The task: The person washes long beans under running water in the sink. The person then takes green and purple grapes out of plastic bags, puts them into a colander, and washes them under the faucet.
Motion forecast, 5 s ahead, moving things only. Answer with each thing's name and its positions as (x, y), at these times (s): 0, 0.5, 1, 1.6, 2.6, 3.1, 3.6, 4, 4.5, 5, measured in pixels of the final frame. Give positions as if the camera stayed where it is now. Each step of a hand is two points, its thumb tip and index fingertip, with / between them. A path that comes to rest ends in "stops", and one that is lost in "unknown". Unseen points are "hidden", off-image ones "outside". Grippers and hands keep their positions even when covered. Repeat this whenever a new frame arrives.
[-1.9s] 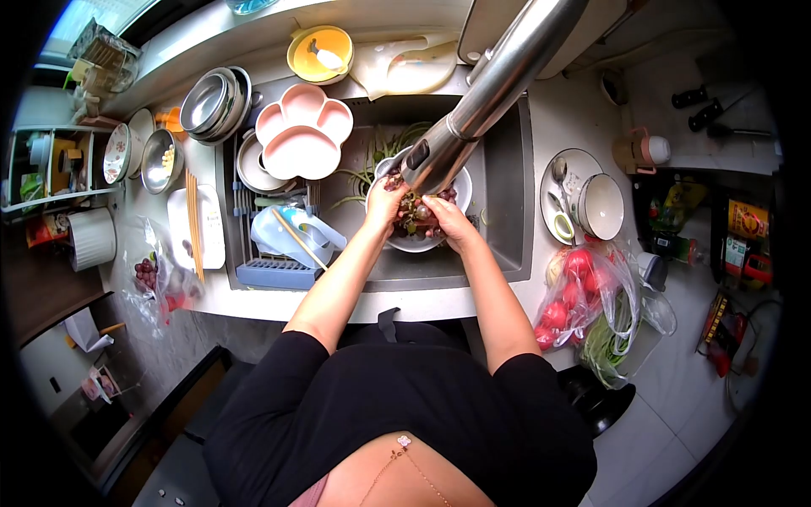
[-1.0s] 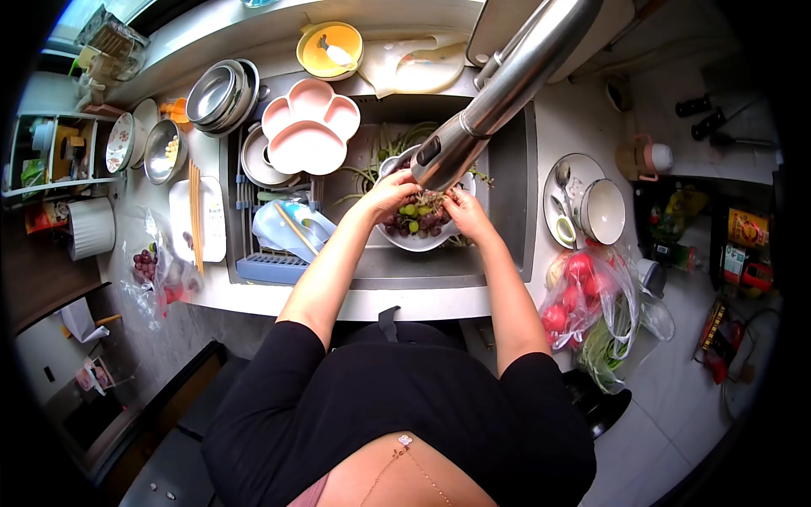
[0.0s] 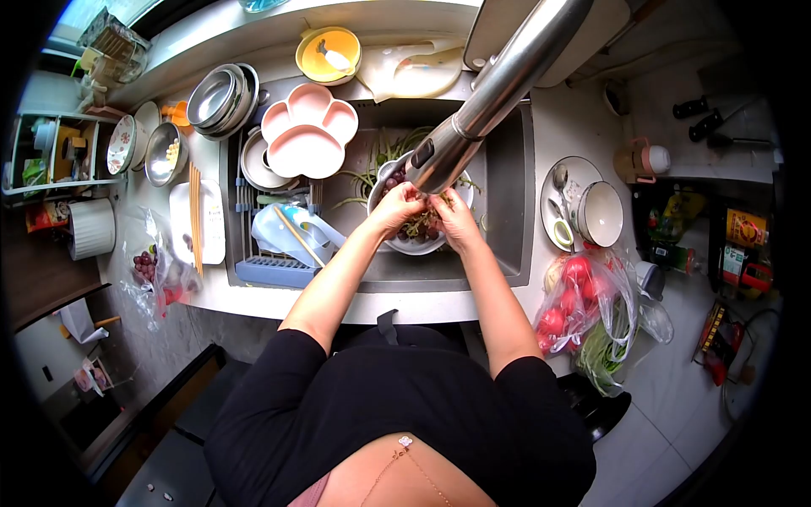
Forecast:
bunch of grape stems: (421, 215) (470, 181) (477, 299) (397, 437) hidden hidden hidden hidden hidden hidden
left hand: (431, 198)/(429, 192) (413, 196)/(418, 191) (408, 193)/(407, 199) (417, 201)/(413, 210) (388, 221)/(392, 225) (401, 173)/(410, 180) (373, 169)/(380, 160) (392, 196)/(399, 185) (394, 200)/(397, 189) (396, 190)/(392, 181)
right hand: (434, 194)/(430, 190) (463, 179)/(458, 176) (465, 308)/(475, 294) (400, 439)/(397, 436) (504, 158)/(511, 143) (453, 144)/(473, 120) (388, 183)/(382, 178) (395, 180)/(380, 195) (427, 167)/(433, 163) (392, 204)/(395, 191)

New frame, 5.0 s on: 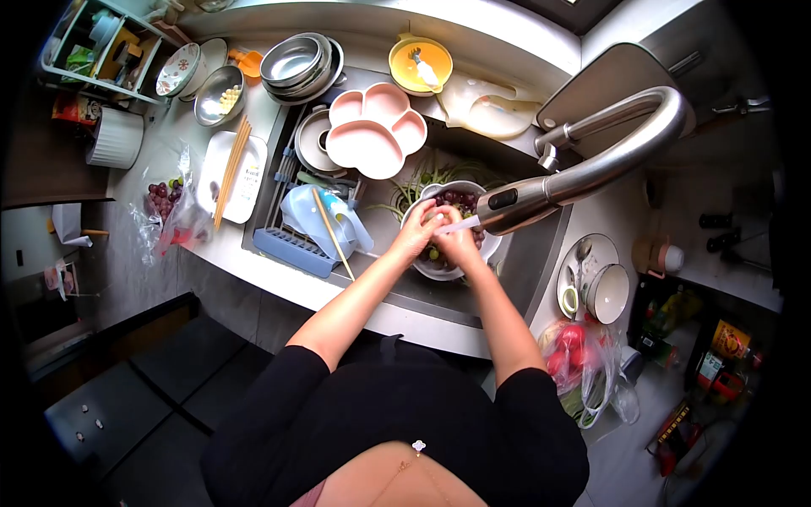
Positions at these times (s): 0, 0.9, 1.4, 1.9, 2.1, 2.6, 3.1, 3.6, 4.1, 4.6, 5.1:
left hand: (440, 215)/(437, 204) (434, 221)/(434, 216) (430, 225)/(430, 220) (404, 232)/(400, 214) (417, 234)/(415, 219) (425, 223)/(431, 220) (430, 217)/(437, 214) (440, 212)/(447, 210) (446, 212)/(455, 209) (449, 215)/(456, 212) (454, 212)/(461, 209)
right hand: (430, 226)/(436, 215) (469, 224)/(463, 221) (428, 235)/(430, 225) (441, 235)/(445, 232) (486, 213)/(485, 207) (573, 172)/(563, 169) (577, 169)/(565, 167) (575, 169)/(563, 169) (576, 169)/(564, 169) (563, 156)/(561, 157) (559, 153)/(560, 154)

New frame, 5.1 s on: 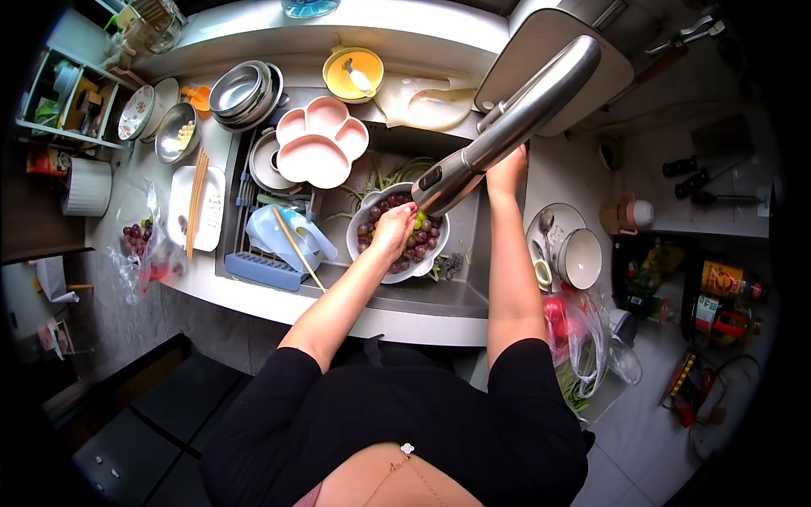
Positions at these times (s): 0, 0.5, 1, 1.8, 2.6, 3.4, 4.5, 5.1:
left hand: (408, 208)/(414, 204) (410, 206)/(417, 202) (409, 206)/(417, 202) (406, 210)/(411, 207) (407, 211)/(410, 206) (411, 206)/(418, 203) (416, 195)/(420, 190) (374, 202)/(381, 199)
right hand: (497, 131)/(501, 132) (499, 131)/(503, 135) (500, 130)/(503, 134) (513, 132)/(508, 138) (515, 133)/(509, 140) (479, 138)/(488, 137) (481, 144)/(488, 142) (410, 195)/(410, 193)

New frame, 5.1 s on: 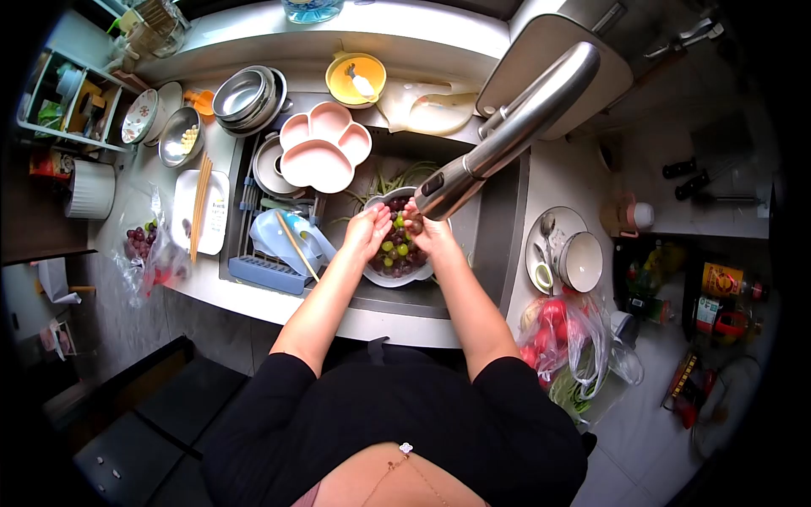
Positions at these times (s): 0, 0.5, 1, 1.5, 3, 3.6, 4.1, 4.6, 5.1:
faucet lever handle: hidden hidden (505, 171) (519, 154) stops
left hand: (376, 206)/(384, 204) (372, 232)/(377, 227) (419, 201)/(427, 203) (425, 199)/(428, 199) (423, 193)/(431, 191) (421, 188)/(430, 190) (420, 188)/(429, 190) (419, 194)/(424, 190) (397, 187)/(408, 187)
right hand: (412, 199)/(412, 198) (405, 207)/(409, 222) (488, 155)/(509, 142) (514, 141)/(509, 150) (521, 147)/(505, 152) (524, 148)/(507, 151) (524, 146)/(508, 150) (523, 147)/(507, 150) (468, 167)/(454, 168)

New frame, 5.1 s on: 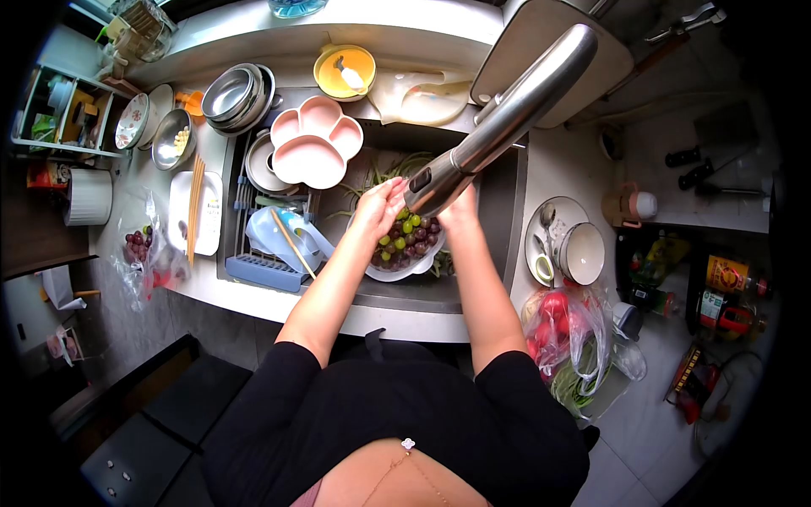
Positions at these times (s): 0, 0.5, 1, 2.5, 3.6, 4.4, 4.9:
handful of purple grapes: hidden hidden hidden (372, 227) hidden (390, 204) hidden
left hand: (390, 180)/(402, 180) (406, 174)/(419, 170) (421, 177)/(430, 178) (370, 209)/(375, 215) (423, 193)/(424, 178) (385, 186)/(400, 182) (435, 192)/(423, 165)
right hand: (462, 158)/(448, 159) (409, 176)/(412, 162) (422, 169)/(423, 160) (382, 215)/(377, 201) (422, 183)/(426, 174) (397, 199)/(405, 182) (421, 184)/(411, 172)

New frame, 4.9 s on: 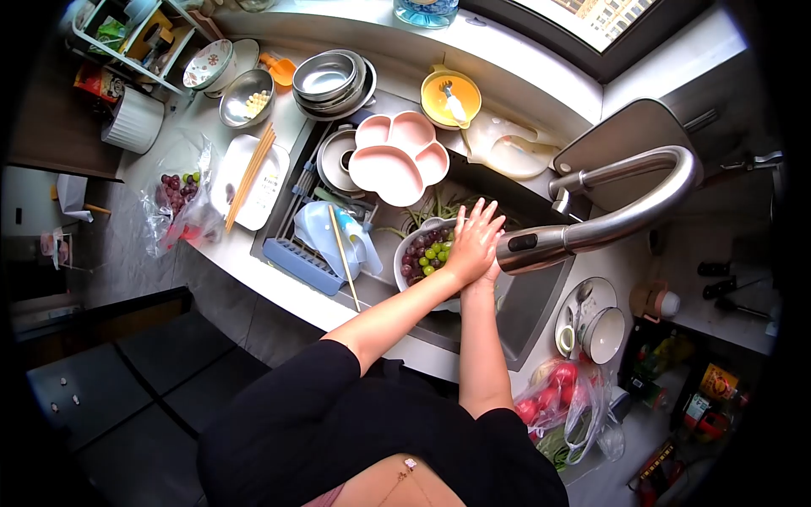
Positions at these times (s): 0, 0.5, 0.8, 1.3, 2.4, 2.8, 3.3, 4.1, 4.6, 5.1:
stack of small steel bowls: (329, 80) (329, 80) (329, 80) (329, 80) (329, 80) (329, 80) (329, 80) (339, 71) (316, 30) outside
left hand: (503, 245)/(500, 216) (495, 237)/(485, 207) (479, 212)/(468, 197) (474, 210)/(468, 197) (506, 243)/(512, 223) (505, 230)/(512, 206) (315, 109)/(322, 108) (317, 85)/(301, 80) (294, 50)/(289, 40) outside
right hand: (491, 232)/(483, 217) (496, 227)/(485, 209) (478, 221)/(463, 210) (493, 226)/(487, 219) (498, 237)/(498, 216) (511, 231)/(504, 216) (483, 235)/(480, 227) (484, 234)/(479, 226) (484, 230)/(481, 221) (490, 241)/(487, 231)

